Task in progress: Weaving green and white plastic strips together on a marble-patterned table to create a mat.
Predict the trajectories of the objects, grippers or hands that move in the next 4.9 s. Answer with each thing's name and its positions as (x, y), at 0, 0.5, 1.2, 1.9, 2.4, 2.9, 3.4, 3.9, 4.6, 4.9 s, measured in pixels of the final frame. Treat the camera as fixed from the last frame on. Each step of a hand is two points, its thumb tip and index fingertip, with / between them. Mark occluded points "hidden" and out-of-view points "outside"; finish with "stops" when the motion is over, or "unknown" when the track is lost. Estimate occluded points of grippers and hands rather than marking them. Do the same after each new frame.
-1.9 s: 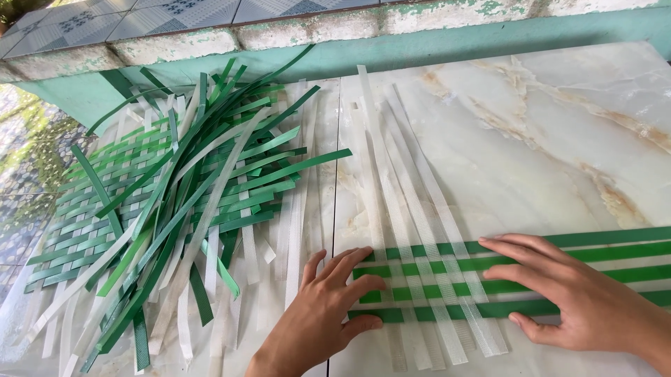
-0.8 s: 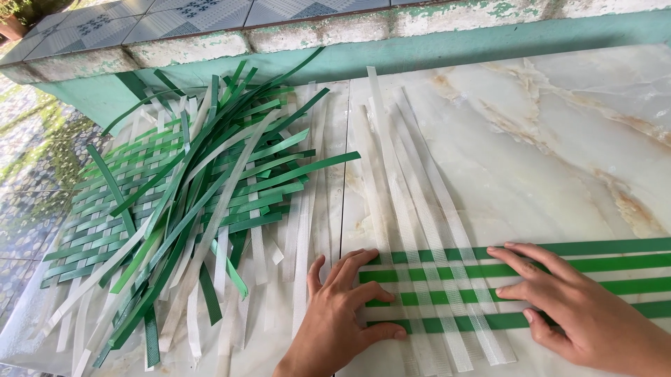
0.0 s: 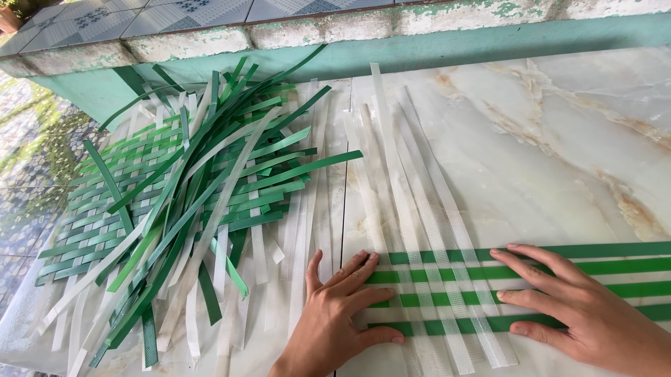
left hand: (403, 336)/(396, 295) (404, 337)/(396, 296) (388, 335)/(395, 299) (390, 337)/(386, 250) (409, 345)/(393, 268) (411, 347)/(394, 265) (403, 342)/(394, 265) (409, 341)/(393, 262) (428, 355)/(391, 257) (427, 353)/(391, 257)
right hand: (514, 330)/(496, 305) (516, 330)/(484, 298) (515, 329)/(486, 301) (508, 321)/(492, 246) (492, 330)/(470, 261) (481, 342)/(462, 264) (475, 336)/(464, 265) (460, 350)/(463, 265) (459, 356)/(459, 262) (458, 362)/(458, 262)

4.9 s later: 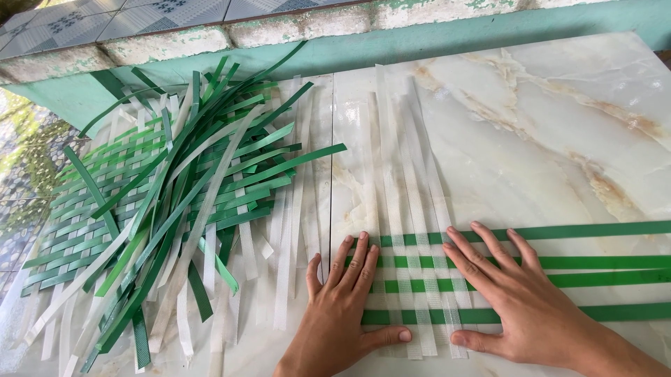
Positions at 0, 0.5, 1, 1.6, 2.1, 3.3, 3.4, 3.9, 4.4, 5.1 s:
left hand: (415, 332)/(377, 244) (403, 326)/(378, 247) (404, 325)/(378, 247) (403, 326)/(379, 247) (403, 327)/(378, 247) (403, 328)/(378, 248) (403, 330)/(377, 249) (386, 327)/(375, 246) (374, 336)/(374, 229) (375, 324)/(373, 236)
right hand: (446, 340)/(441, 244) (457, 338)/(443, 245) (462, 330)/(444, 242) (433, 335)/(439, 241) (434, 346)/(437, 240) (421, 338)/(439, 239) (422, 336)/(441, 237) (490, 340)/(465, 226) (487, 326)/(461, 224) (488, 319)/(458, 233)

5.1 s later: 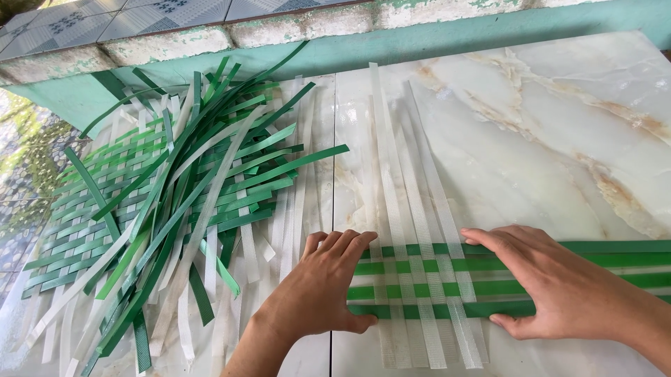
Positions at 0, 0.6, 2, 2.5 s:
small lattice of four green and four white plastic strips: (426, 278) (429, 277) (435, 289) (425, 286)
left hand: (377, 329)/(375, 239) (376, 324)/(374, 242) (386, 340)/(385, 258) (377, 332)/(378, 255)
right hand: (492, 323)/(461, 236) (507, 319)/(476, 241) (511, 328)/(473, 262) (489, 324)/(459, 261)

